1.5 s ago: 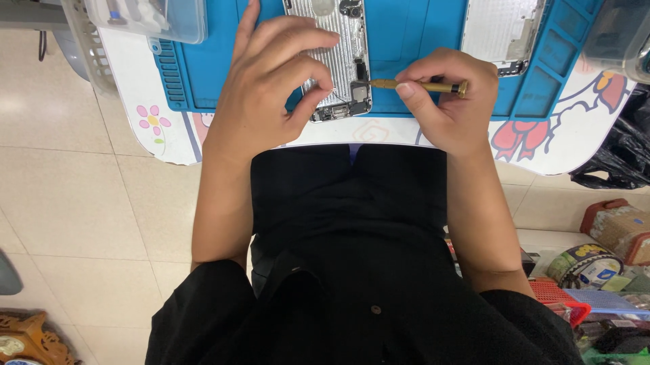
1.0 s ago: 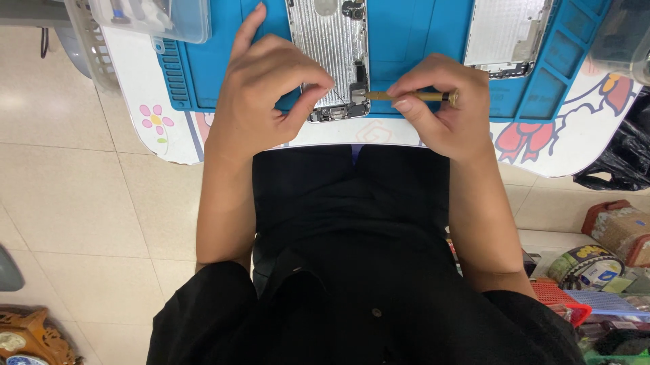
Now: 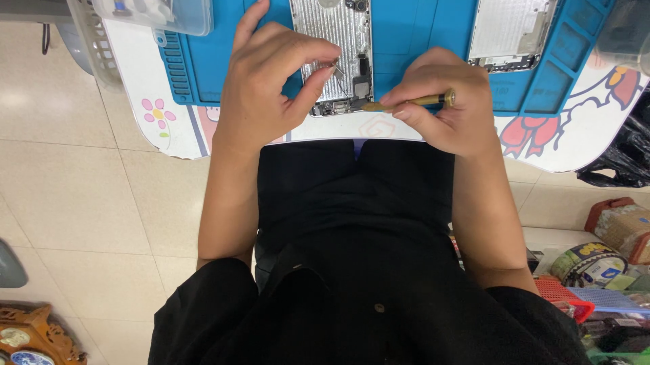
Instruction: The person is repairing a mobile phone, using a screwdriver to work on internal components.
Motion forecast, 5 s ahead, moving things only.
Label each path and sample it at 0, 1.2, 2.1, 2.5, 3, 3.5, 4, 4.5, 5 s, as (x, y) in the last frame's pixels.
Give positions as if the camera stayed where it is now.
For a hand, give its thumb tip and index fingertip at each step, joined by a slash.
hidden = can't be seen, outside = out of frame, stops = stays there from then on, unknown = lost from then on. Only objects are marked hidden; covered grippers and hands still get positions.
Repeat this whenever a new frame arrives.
gold precision screwdriver: (408, 102) (437, 75) (424, 91) (425, 88) (425, 84) (419, 83) (423, 77) (410, 95) (395, 101)
open silver phone housing with components: (334, 43) (334, 43) (334, 43) (334, 43) (334, 23) (330, 25) (325, 22) stops
left hand: (326, 67)/(332, 58) (322, 70)/(328, 66) (324, 64)/(332, 63) (327, 67)/(335, 63) (348, 121)/(342, 71) (349, 121)/(341, 69) (349, 118)/(340, 67) stops
right hand: (388, 111)/(390, 99) (432, 70)/(427, 68) (400, 89)/(406, 89) (399, 89)/(407, 87) (403, 80)/(410, 81) (398, 79)/(405, 80) (405, 70)/(409, 71) (381, 102)/(392, 95) (369, 98)/(392, 99)

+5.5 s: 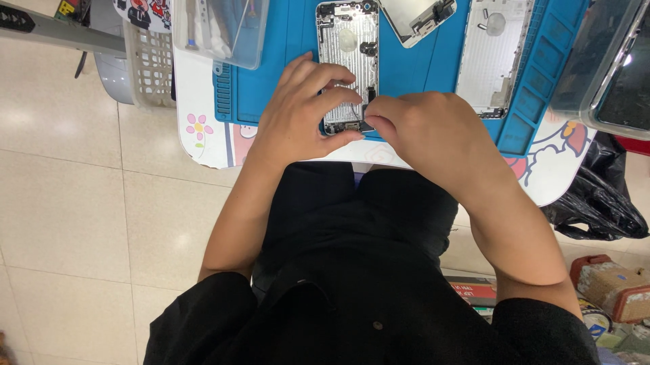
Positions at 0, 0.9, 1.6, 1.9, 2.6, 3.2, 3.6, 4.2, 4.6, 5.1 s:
gold precision screwdriver: hidden hidden hidden hidden hidden hidden (398, 133) (409, 101) (437, 96) (431, 99)
right hand: (369, 124)/(377, 120) (371, 133)/(384, 98) (366, 136)/(384, 105) (368, 141)/(375, 105) (378, 133)/(381, 113) (373, 125)/(382, 118) (376, 134)/(389, 127) (389, 114)/(388, 110) (426, 98)/(426, 98) (419, 98)/(414, 95)

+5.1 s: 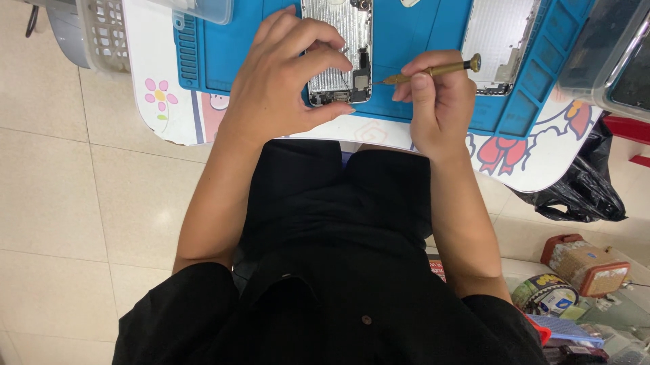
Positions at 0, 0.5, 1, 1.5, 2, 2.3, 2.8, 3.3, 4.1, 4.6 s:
gold precision screwdriver: (431, 73) (422, 74) (420, 74) (406, 82) (399, 79) (381, 82) hidden hidden hidden hidden
right hand: (418, 71)/(413, 67) (409, 73)/(406, 73) (405, 75)/(404, 75) (391, 81)/(386, 82) (383, 78)/(382, 82) (358, 91)/(366, 83) (346, 88)/(369, 79) (342, 89)/(353, 63) (349, 91)/(332, 60) (356, 96)/(370, 90)

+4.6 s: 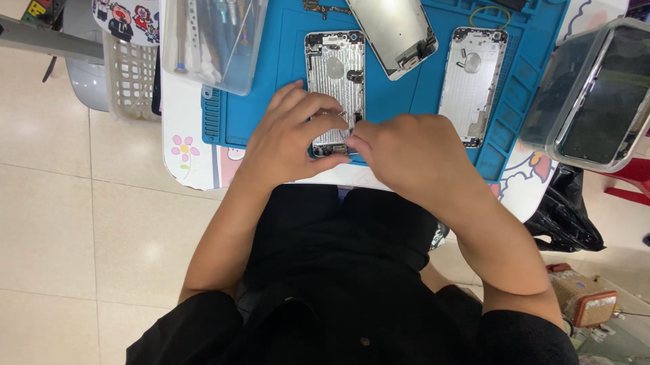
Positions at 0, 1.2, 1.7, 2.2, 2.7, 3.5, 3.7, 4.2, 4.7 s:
gold precision screwdriver: hidden (411, 136) (410, 132) (405, 131) (419, 126) (394, 120) (402, 115) (440, 108) (461, 95)
black phone loudspeaker module: (363, 129) (363, 129) (363, 129) (363, 129) (363, 129) (360, 129) (360, 131) (384, 131) (416, 126)
left hand: (345, 161)/(340, 129) (348, 159)/(343, 128) (349, 158)/(346, 126) (349, 158)/(346, 126) (349, 158)/(345, 126) (351, 161)/(346, 124) (352, 160)/(350, 110) (350, 161)/(351, 112) (352, 166)/(351, 118)
right hand: (357, 148)/(369, 142) (404, 125)/(392, 135) (403, 123)/(391, 130) (400, 120)/(391, 129) (423, 119)/(404, 121) (362, 131)/(384, 130) (369, 127)/(392, 124) (401, 122)/(430, 124) (427, 105)/(445, 96)

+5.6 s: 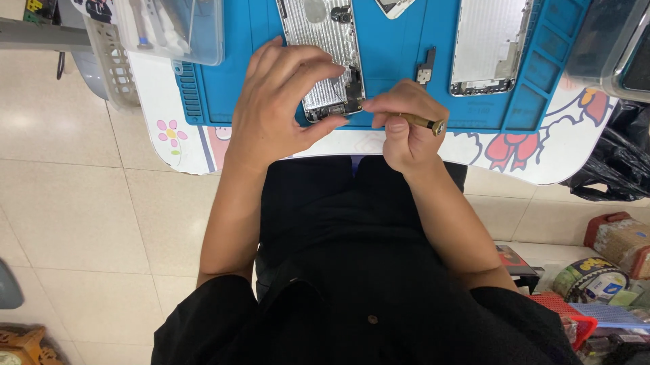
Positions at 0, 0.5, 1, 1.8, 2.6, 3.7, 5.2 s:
gold precision screwdriver: (406, 118) (414, 102) (398, 104) (389, 103) (389, 105) hidden hidden
left hand: (347, 123)/(337, 75) (342, 122)/(336, 76) (342, 131)/(340, 80) (339, 121)/(335, 83) (338, 123)/(336, 89) (343, 123)/(335, 92) (338, 124)/(327, 92)
right hand: (389, 119)/(371, 105) (407, 103)/(388, 99) (376, 101)/(365, 105) (365, 99)/(360, 106) (365, 98)/(360, 105) (348, 122)/(356, 113) (346, 122)/(318, 103)

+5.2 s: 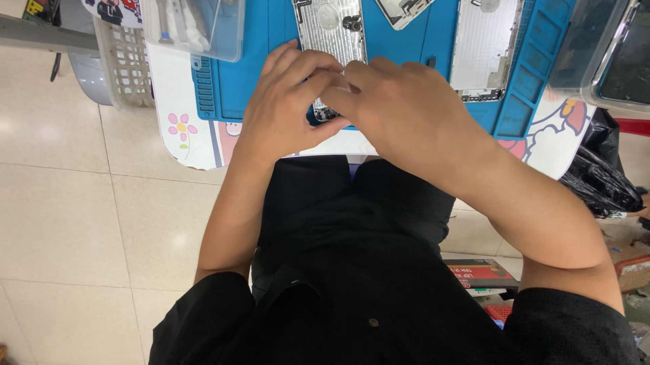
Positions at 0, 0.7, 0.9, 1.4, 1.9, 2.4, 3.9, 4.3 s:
gold precision screwdriver: hidden (412, 96) (421, 94) (401, 109) (399, 112) (400, 112) hidden hidden
right hand: (362, 109)/(338, 90) (397, 104)/(400, 89) (413, 91)/(420, 93) (394, 103)/(393, 101) (390, 108)/(391, 105) (391, 106)/(392, 102) (363, 108)/(373, 109) (345, 103)/(360, 84)

